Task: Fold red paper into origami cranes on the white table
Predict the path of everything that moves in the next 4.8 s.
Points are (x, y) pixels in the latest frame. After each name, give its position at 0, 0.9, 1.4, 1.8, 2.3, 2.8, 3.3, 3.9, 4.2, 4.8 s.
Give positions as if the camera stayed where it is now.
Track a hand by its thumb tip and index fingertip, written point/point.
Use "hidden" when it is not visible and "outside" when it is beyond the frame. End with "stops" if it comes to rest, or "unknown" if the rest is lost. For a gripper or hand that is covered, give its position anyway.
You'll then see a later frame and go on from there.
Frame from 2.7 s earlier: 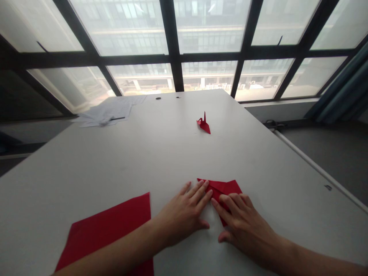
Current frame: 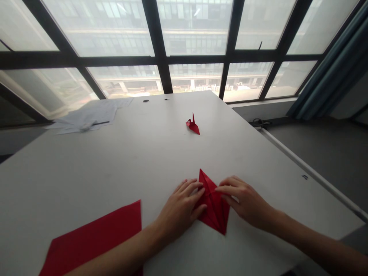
partly folded red origami paper: (213, 203) (210, 204) (211, 203) (208, 200) (209, 177) (208, 178) (209, 178) (209, 183) (209, 184) (210, 186)
left hand: (203, 205)/(208, 191) (203, 208)/(209, 184) (208, 213)/(210, 184) (203, 203)/(207, 183) (203, 209)/(206, 184) (205, 214)/(208, 188) (197, 191)/(200, 179) (198, 191)/(202, 191) (197, 191)/(200, 191) (209, 212)/(208, 182)
right hand: (224, 194)/(213, 194) (217, 192)/(206, 183) (216, 203)/(205, 180) (215, 209)/(210, 205) (216, 196)/(210, 183) (210, 202)/(205, 176) (211, 198)/(207, 174) (211, 200)/(204, 177) (210, 204)/(205, 178) (210, 206)/(204, 176)

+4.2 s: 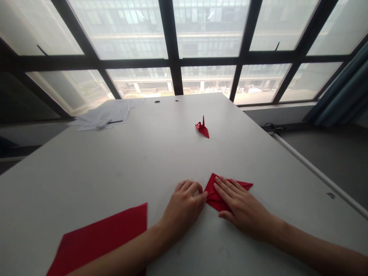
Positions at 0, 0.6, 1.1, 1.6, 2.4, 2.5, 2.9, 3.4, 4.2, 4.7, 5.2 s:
partly folded red origami paper: (219, 192) (220, 194) (220, 189) (216, 188) (216, 187) (217, 190) (209, 164) (209, 168) (206, 209) (203, 214) (202, 213)
left hand: (205, 199)/(208, 199) (218, 224)/(218, 190) (213, 215)/(212, 186) (202, 198)/(205, 187) (199, 191)/(200, 187) (200, 191)/(200, 187) (188, 170)/(181, 157) (187, 169)/(198, 168) (201, 182)/(200, 183) (201, 183)/(203, 186) (202, 184)/(205, 185)
right hand: (218, 214)/(214, 185) (218, 216)/(213, 183) (232, 189)/(230, 168) (229, 193)/(221, 175) (226, 197)/(219, 174) (227, 191)/(221, 178) (223, 166)/(219, 156) (219, 171)/(218, 162) (202, 188)/(204, 188) (203, 186)/(204, 189) (203, 183)/(203, 188)

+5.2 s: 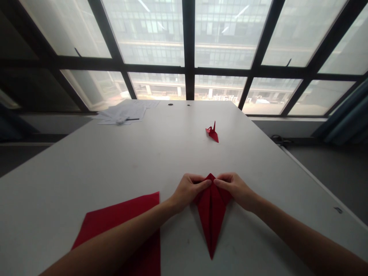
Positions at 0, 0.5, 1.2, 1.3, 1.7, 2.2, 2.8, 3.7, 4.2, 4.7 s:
partly folded red origami paper: (212, 209) (211, 210) (212, 211) (213, 212) (213, 214) (210, 205) (211, 198) (212, 189) (210, 182) (218, 168)
left hand: (213, 182)/(214, 184) (213, 182)/(213, 186) (215, 183)/(213, 187) (215, 183)/(212, 188) (212, 179)/(211, 185) (207, 173)/(205, 180) (207, 172)/(207, 172) (214, 183)/(212, 184) (209, 175)/(208, 175) (213, 182)/(212, 183)
right hand: (214, 181)/(213, 186) (213, 181)/(212, 187) (213, 184)/(213, 190) (212, 184)/(213, 191) (211, 185)/(211, 191) (209, 187)/(217, 197) (212, 183)/(216, 191) (216, 182)/(215, 182) (216, 182)/(216, 182) (226, 169)/(224, 165)

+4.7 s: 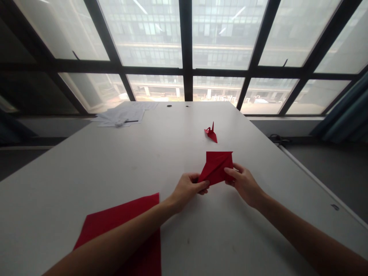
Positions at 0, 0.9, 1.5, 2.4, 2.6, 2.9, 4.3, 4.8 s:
partly folded red origami paper: (217, 168) (218, 203) (215, 206) (214, 216) (214, 218) (214, 220) (211, 220) (209, 217)
right hand: (225, 169)/(222, 165) (219, 174)/(215, 183) (219, 184)/(215, 187) (213, 193)/(219, 196) (212, 195)/(218, 197) (212, 197)/(218, 198) (210, 196)/(215, 199) (211, 190)/(217, 199)

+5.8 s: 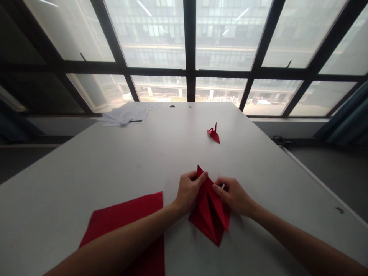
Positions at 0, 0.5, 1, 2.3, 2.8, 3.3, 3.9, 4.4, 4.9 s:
partly folded red origami paper: (210, 207) (210, 211) (211, 195) (216, 194) (217, 192) (219, 195) (217, 194) (219, 192) (222, 196)
left hand: (209, 174)/(205, 182) (203, 168)/(207, 173) (202, 175)/(205, 171) (222, 213)/(218, 181) (221, 211)/(216, 180) (219, 203)/(222, 180) (212, 193)/(219, 182) (212, 191)/(212, 191) (215, 191)/(221, 180)
right hand: (212, 186)/(216, 193) (212, 190)/(216, 197) (216, 185)/(215, 187) (215, 182)/(208, 168) (217, 173)/(210, 161) (224, 182)/(216, 171) (224, 198)/(215, 181) (228, 185)/(225, 181) (233, 198)/(226, 183)

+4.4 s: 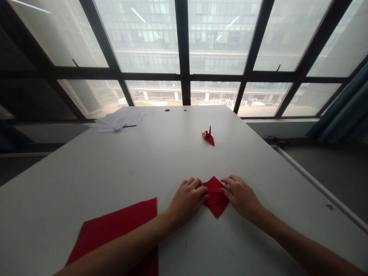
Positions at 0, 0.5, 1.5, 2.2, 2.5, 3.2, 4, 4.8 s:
partly folded red origami paper: (214, 195) (217, 199) (212, 184) (212, 185) (211, 187) (218, 209) stops
left hand: (207, 195)/(207, 194) (210, 195)/(215, 183) (204, 182)/(204, 184) (210, 199)/(211, 187) (216, 206)/(214, 193) (208, 201)/(213, 191) (208, 202)/(211, 184) (208, 202)/(211, 184)
right hand: (223, 187)/(221, 184) (228, 200)/(221, 186) (224, 185)/(220, 177) (222, 184)/(219, 179) (222, 184)/(217, 175) (220, 194)/(220, 187) (218, 199)/(211, 196) (217, 204)/(209, 198)

